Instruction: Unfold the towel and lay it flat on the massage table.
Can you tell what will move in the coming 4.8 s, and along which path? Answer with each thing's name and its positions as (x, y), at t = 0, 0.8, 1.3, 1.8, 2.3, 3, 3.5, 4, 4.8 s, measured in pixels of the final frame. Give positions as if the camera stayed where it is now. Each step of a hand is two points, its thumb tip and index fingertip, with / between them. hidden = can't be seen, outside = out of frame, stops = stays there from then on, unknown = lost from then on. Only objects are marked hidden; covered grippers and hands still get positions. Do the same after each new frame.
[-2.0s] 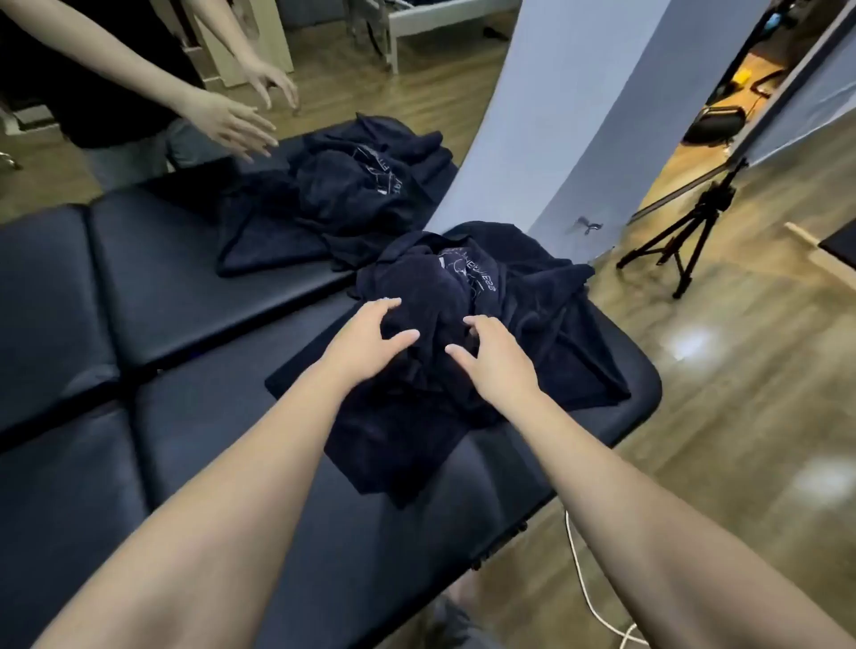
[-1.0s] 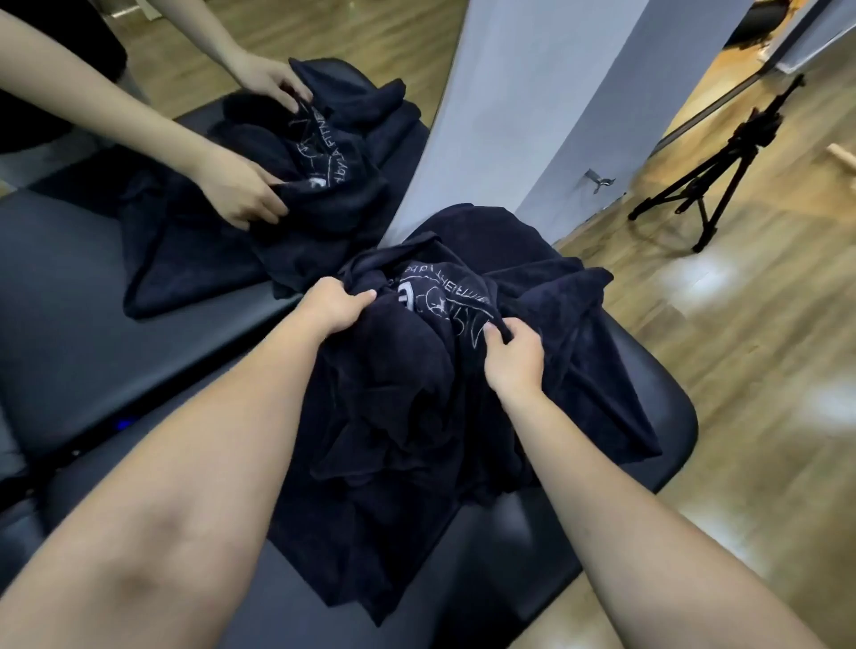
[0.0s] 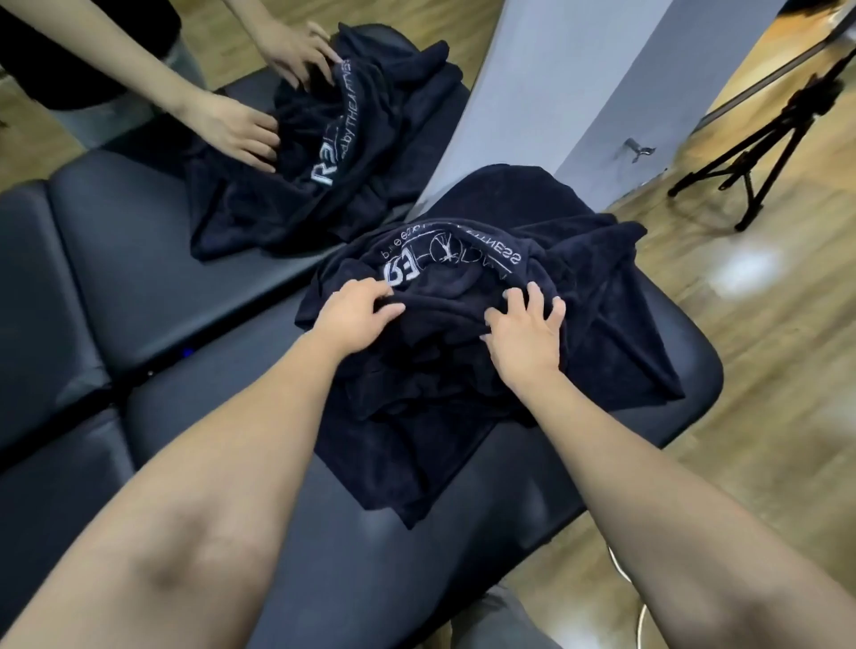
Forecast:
navy towel with white logo: (431, 314) (340, 339) (254, 350) (71, 452) (89, 579) (206, 602) (178, 574) (134, 535) outside
left hand: (400, 303)/(387, 308) (275, 312)/(224, 286) (127, 265)/(66, 306) outside outside/(20, 542) (209, 544)/(245, 537) (254, 488)/(201, 445) outside/(3, 478) outside
right hand: (488, 336)/(496, 323) (402, 289)/(433, 265) (401, 214)/(382, 232) (197, 232)/(152, 192) (23, 360)/outside (86, 381)/(32, 364) (73, 353)/(13, 335) (161, 344)/(143, 306) (80, 483)/(131, 539)

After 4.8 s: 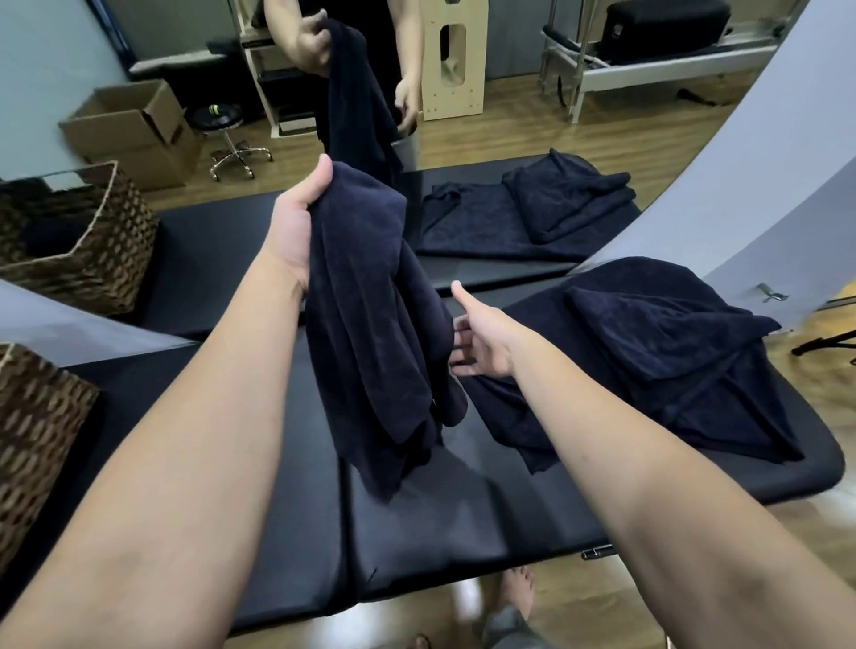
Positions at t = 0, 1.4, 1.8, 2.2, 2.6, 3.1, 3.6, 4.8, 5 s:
navy towel with white logo: (379, 328) (414, 367) (424, 350) (427, 293) (403, 317) (390, 334) (378, 368) outside outside
left hand: (336, 161)/(378, 195) (435, 185)/(447, 210) (454, 254)/(418, 260) (339, 196)/(305, 196) (235, 134)/(175, 172) (182, 117)/(124, 161) (105, 104)/(49, 171) unknown
right hand: (447, 283)/(446, 328) (424, 255)/(419, 254) (457, 213)/(450, 220) (533, 96)/(527, 106) (596, 63)/(589, 87) (567, 109)/(599, 149) (604, 123)/(651, 169) unknown

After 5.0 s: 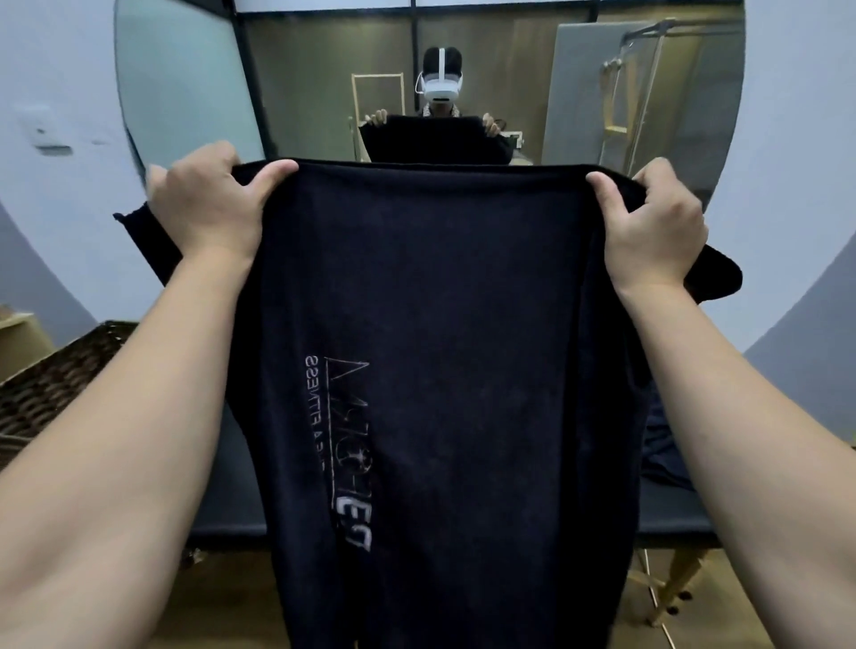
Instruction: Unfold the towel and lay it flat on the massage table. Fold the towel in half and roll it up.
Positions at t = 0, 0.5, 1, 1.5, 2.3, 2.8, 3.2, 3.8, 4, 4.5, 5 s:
navy towel with white logo: (441, 401) (415, 371) (413, 423) (416, 440) (415, 442) (415, 441) (414, 440) (411, 444) (411, 448) stops
left hand: (290, 150)/(231, 189) (341, 237)/(311, 254) (354, 301)/(341, 299) (364, 402)/(353, 391) (305, 497)/(285, 501) (284, 513)/(277, 525) (280, 518)/(269, 526) (241, 515)/(239, 514) (240, 539)/(229, 541) (267, 525)/(261, 526) (224, 527)/(217, 537)
right hand: (604, 167)/(639, 195) (494, 241)/(517, 253) (471, 312)/(481, 308) (451, 403)/(458, 394) (472, 503)/(493, 490) (515, 518)/(537, 523) (515, 521)/(518, 528) (555, 520)/(559, 522) (558, 525)/(563, 525) (549, 534)/(552, 532) (572, 527)/(574, 531)

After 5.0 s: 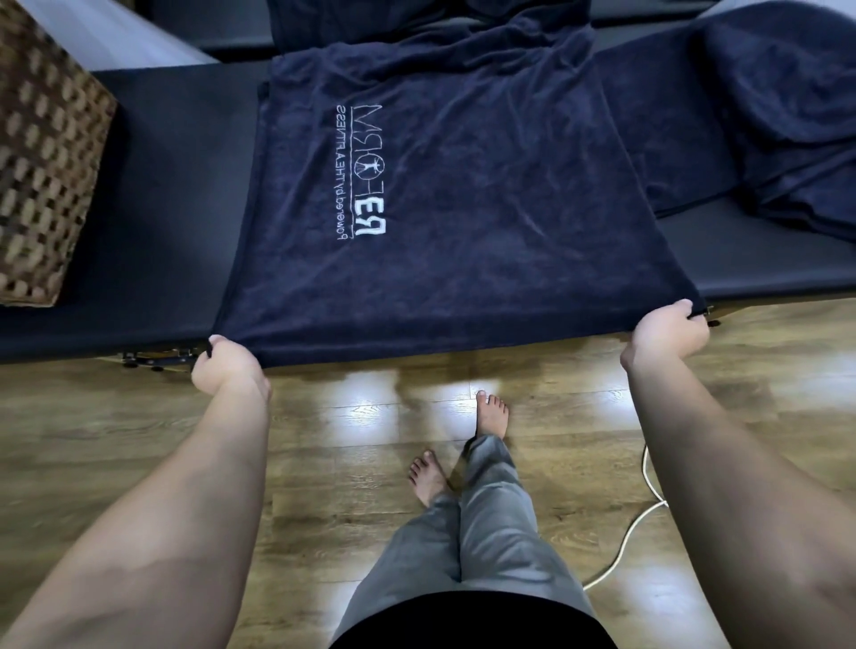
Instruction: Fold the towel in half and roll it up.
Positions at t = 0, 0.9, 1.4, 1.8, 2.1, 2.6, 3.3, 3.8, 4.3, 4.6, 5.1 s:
navy towel with white logo: (441, 207) (441, 215) (441, 233) (442, 237) (441, 230) (430, 166) (419, 134) (423, 131) stops
left hand: (212, 339)/(210, 346) (197, 372)/(205, 374) (199, 408)/(205, 413) (194, 394)/(201, 392) (169, 337)/(175, 344) (155, 162)/(164, 172) (203, 28)/(214, 50) (255, 165)/(240, 182) (242, 164)/(235, 169) (373, 76)/(364, 67) (376, 67)/(362, 63)
right hand: (685, 304)/(676, 304) (703, 344)/(688, 338) (710, 378)/(697, 368) (717, 363)/(692, 352) (739, 304)/(711, 311) (729, 106)/(713, 114) outside (590, 107)/(615, 114) (591, 89)/(601, 87) (469, 69)/(468, 52) (453, 45)/(457, 51)

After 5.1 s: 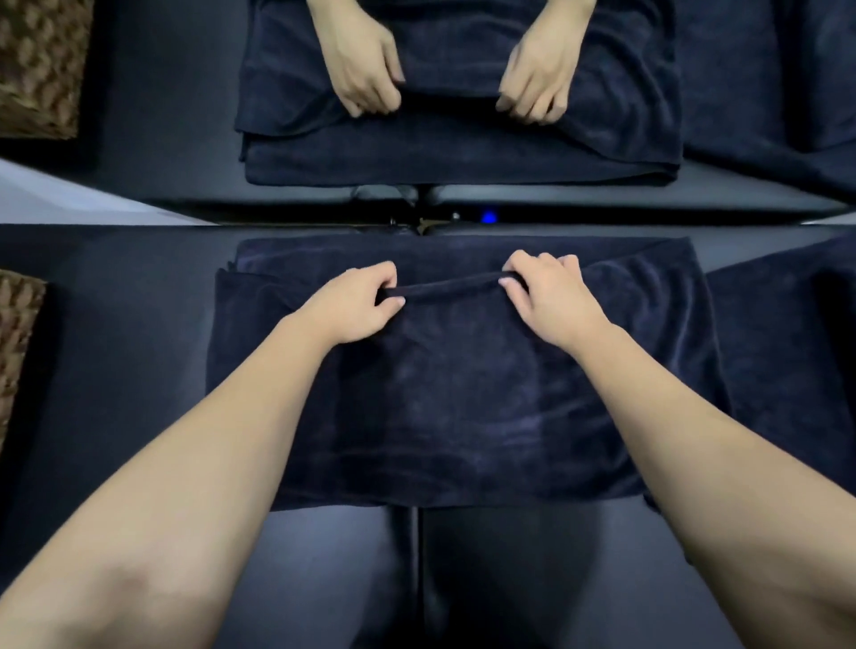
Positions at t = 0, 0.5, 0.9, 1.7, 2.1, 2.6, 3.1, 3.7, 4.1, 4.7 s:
navy towel with white logo: (461, 375) (464, 370) (469, 369) (457, 370) (432, 369) (460, 367) (470, 374) (492, 414) (500, 410) (513, 415)
left hand: (401, 294)/(382, 291) (388, 273)/(377, 280) (243, 289)/(224, 280) (287, 251)/(274, 230) (585, 365)/(572, 320) (639, 407)/(606, 345) (618, 475)/(643, 421) (757, 597)/(683, 501) (718, 504)/(677, 467) (734, 510)/(661, 478)
right hand: (509, 274)/(513, 277) (503, 281)/(513, 279) (481, 279)/(486, 267) (440, 290)/(456, 253) (634, 332)/(656, 306) (697, 306)/(704, 318) (693, 374)/(681, 379) (725, 432)/(698, 450) (728, 408)/(718, 357) (717, 345)/(675, 332)

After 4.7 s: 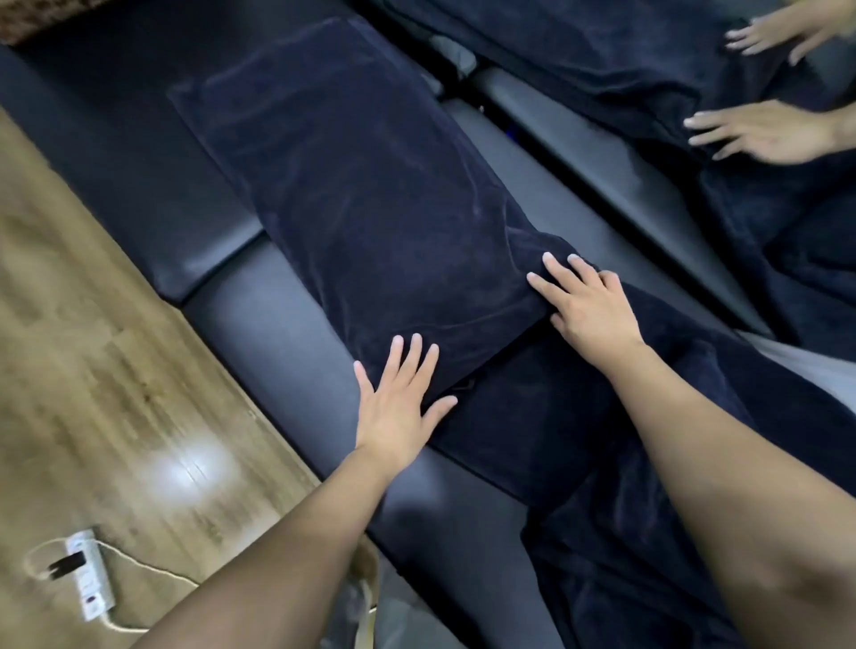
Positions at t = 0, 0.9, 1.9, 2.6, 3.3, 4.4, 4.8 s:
navy towel with white logo: (374, 207) (373, 228) (371, 236) (369, 234) (367, 219) (364, 223) (363, 211)
left hand: (449, 393)/(429, 345) (361, 392)/(339, 384) (320, 406)/(304, 386) (328, 438)/(334, 391) (312, 364)/(317, 390) (424, 393)/(391, 353) (390, 376)/(367, 338)
right hand: (562, 317)/(539, 276) (558, 317)/(535, 295) (551, 318)/(567, 286) (567, 314)/(552, 288) (533, 308)/(534, 303) (494, 327)/(492, 319) (487, 352)/(484, 304)

